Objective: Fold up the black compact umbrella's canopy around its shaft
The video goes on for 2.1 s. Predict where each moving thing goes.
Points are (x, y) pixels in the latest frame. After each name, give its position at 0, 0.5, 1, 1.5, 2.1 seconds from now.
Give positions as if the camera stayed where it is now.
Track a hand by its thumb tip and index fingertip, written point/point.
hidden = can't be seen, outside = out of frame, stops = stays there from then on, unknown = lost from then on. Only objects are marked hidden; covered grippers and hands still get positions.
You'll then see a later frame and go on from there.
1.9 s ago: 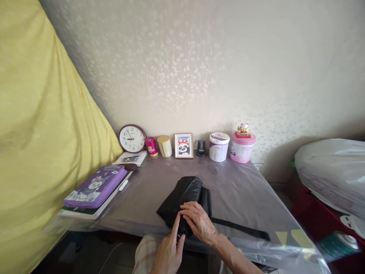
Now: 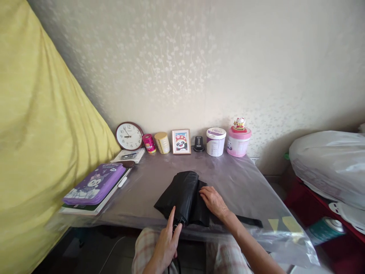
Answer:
right hand: (203, 194)/(199, 193) (197, 212)/(192, 211) (211, 194)/(209, 192) (207, 187)/(207, 190) (204, 190)/(205, 190)

